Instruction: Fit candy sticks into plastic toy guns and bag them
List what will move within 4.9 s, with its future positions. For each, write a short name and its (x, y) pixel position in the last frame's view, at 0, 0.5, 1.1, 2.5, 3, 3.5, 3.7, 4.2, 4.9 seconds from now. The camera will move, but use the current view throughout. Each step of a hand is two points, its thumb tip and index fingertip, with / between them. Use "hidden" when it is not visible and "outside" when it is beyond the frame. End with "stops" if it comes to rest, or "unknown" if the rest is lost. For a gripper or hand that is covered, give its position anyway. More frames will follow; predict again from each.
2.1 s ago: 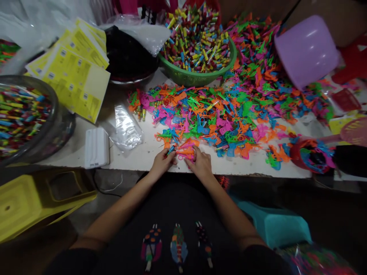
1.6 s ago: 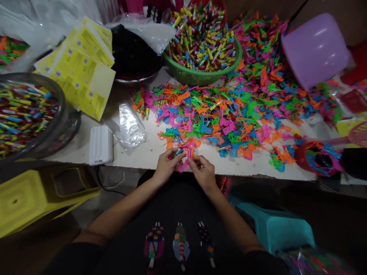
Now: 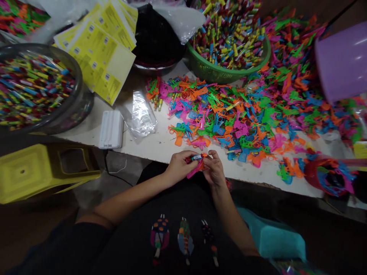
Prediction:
pink toy gun: (194, 169) (195, 162) (205, 157) (209, 163) (234, 156) hidden hidden hidden hidden
orange toy gun: (178, 136) (178, 136) (178, 136) (178, 136) (179, 137) (206, 151) (220, 149) (208, 151) (217, 151)
bunch of candy sticks: (194, 158) (189, 150) (191, 149) (195, 161) (193, 158) (191, 155) (191, 154) (192, 158) (197, 157)
left hand: (197, 161)/(202, 157) (196, 153)/(196, 151) (197, 151)/(197, 147) (200, 164)/(201, 161) (190, 149)/(183, 141) (194, 157)/(194, 157) (199, 164)/(200, 152) (198, 159)/(198, 150) (203, 158)/(203, 151)
right hand: (204, 158)/(209, 155) (209, 157)/(210, 148) (210, 152)/(204, 157) (205, 160)/(204, 168) (236, 151)/(235, 159) (201, 156)/(198, 154) (217, 152)/(207, 156) (207, 154)/(204, 163) (219, 153)/(217, 162)

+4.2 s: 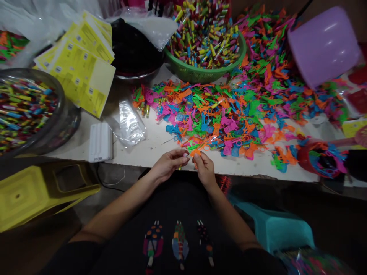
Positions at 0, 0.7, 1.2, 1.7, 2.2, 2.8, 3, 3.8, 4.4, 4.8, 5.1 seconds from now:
orange toy gun: (196, 151) (206, 150) hidden hidden hidden hidden hidden hidden hidden hidden hidden
bunch of candy sticks: hidden hidden hidden hidden (240, 29) (182, 162) (181, 166) (164, 154) (174, 158) (176, 161) (176, 164)
left hand: (188, 160)/(188, 151) (193, 159)/(193, 152) (189, 153)/(188, 139) (185, 149)/(187, 137) (184, 147)/(185, 138) (192, 176)/(198, 155) (190, 178)/(194, 167) (173, 152)/(171, 149) (185, 160)/(183, 154) (187, 162)/(187, 158) (187, 167)/(188, 166)
right hand: (196, 154)/(195, 163) (208, 152)/(208, 160) (233, 83)/(233, 78) (215, 59)/(218, 53) (233, 28)/(238, 21) (183, 167)/(177, 157) (188, 167)/(182, 156) (183, 153)/(186, 141) (197, 154)/(195, 156) (192, 155)/(192, 157) (191, 158)/(192, 162)

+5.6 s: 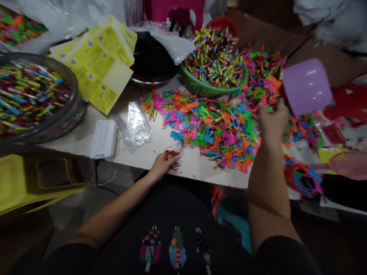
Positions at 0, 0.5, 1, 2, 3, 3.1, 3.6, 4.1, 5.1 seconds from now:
blue toy gun: (178, 137) (177, 142) (183, 153) (187, 158) (195, 161) (195, 161) (197, 161) (197, 162) (222, 169)
bunch of candy sticks: (170, 155) (156, 146) (168, 151) (174, 157) (179, 157) (179, 157) (177, 156) (182, 161) (174, 148)
left hand: (182, 155)/(180, 153) (167, 145)/(165, 140) (180, 155)/(181, 149) (186, 158)/(184, 156) (191, 161)/(187, 161) (192, 161)/(188, 162) (188, 161)/(185, 155) (191, 166)/(188, 165) (178, 151)/(177, 153)
right hand: (258, 102)/(256, 99) (179, 145)/(180, 138) (196, 152)/(196, 145) (189, 156)/(189, 154) (282, 170)/(282, 171) (262, 162)/(259, 161) (196, 158)/(196, 160) (195, 161)/(195, 164) (196, 153)/(195, 153)

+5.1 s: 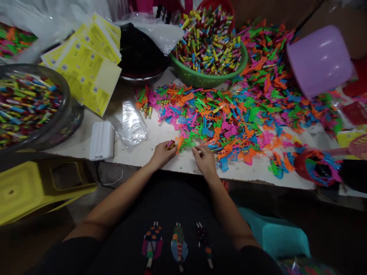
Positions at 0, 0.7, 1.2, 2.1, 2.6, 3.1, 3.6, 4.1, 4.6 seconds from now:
green toy gun: (188, 142) (184, 147) (194, 150) (251, 96) hidden hidden hidden hidden hidden
green toy gun: hidden hidden hidden (188, 150) (181, 157) (196, 151) (193, 153) hidden hidden
bunch of candy sticks: (171, 145) (172, 142) (180, 153) (171, 149) (162, 144) (177, 152) (181, 160) hidden hidden
left hand: (176, 147)/(175, 150) (178, 145)/(179, 141) (187, 154)/(188, 154) (176, 146)/(178, 144) (168, 144)/(168, 140) (183, 153)/(182, 148) (186, 161)/(187, 155) (191, 158)/(192, 148) (192, 155)/(192, 147)
right hand: (194, 148)/(193, 148) (185, 146)/(187, 139) (194, 147)/(191, 150) (255, 93)/(246, 99) (177, 170)/(175, 152) (196, 149)/(195, 154) (192, 151)/(191, 153) (251, 129)/(262, 125) (204, 69)/(205, 58)

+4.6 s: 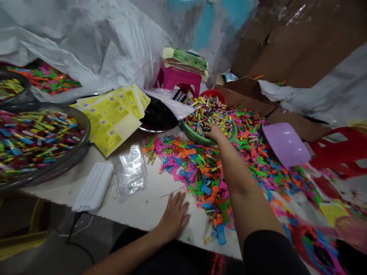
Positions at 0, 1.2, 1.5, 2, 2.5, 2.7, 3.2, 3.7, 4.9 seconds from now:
bunch of candy sticks: hidden (190, 210) (184, 211) (174, 203) (172, 205) (170, 208) (168, 215) (163, 202) (172, 211)
left hand: (188, 214)/(189, 204) (179, 215)/(184, 196) (179, 225)/(187, 203) (176, 208)/(176, 197) (169, 198)/(172, 198) (171, 199)/(173, 200) (174, 226)/(175, 219) (173, 205)/(172, 200) (183, 216)/(181, 205)
right hand: (206, 132)/(207, 124) (199, 219)/(198, 208) (190, 222)/(190, 212) (190, 208)/(191, 203) (184, 212)/(185, 208) (180, 221)/(178, 218) (178, 228)/(168, 227) (192, 195)/(198, 184) (195, 208)/(202, 204)

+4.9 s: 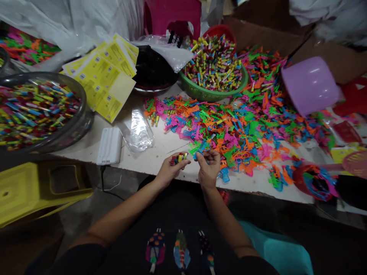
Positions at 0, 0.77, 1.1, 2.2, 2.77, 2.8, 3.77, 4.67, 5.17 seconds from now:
bunch of candy sticks: (179, 158) (175, 159) (175, 158) (187, 169) (174, 160) (174, 161) (178, 156) (184, 160) (182, 163)
left hand: (188, 160)/(187, 154) (186, 159)/(179, 153) (186, 156)/(182, 155) (194, 173)/(196, 163) (184, 158)/(182, 154) (183, 157)/(181, 154) (187, 157)/(184, 153) (193, 163)/(192, 157) (191, 165)/(190, 160)
right hand: (199, 153)/(206, 150) (200, 154)/(200, 155) (201, 153)/(201, 154) (205, 156)/(206, 159) (202, 147)/(201, 142) (202, 147)/(202, 142) unknown

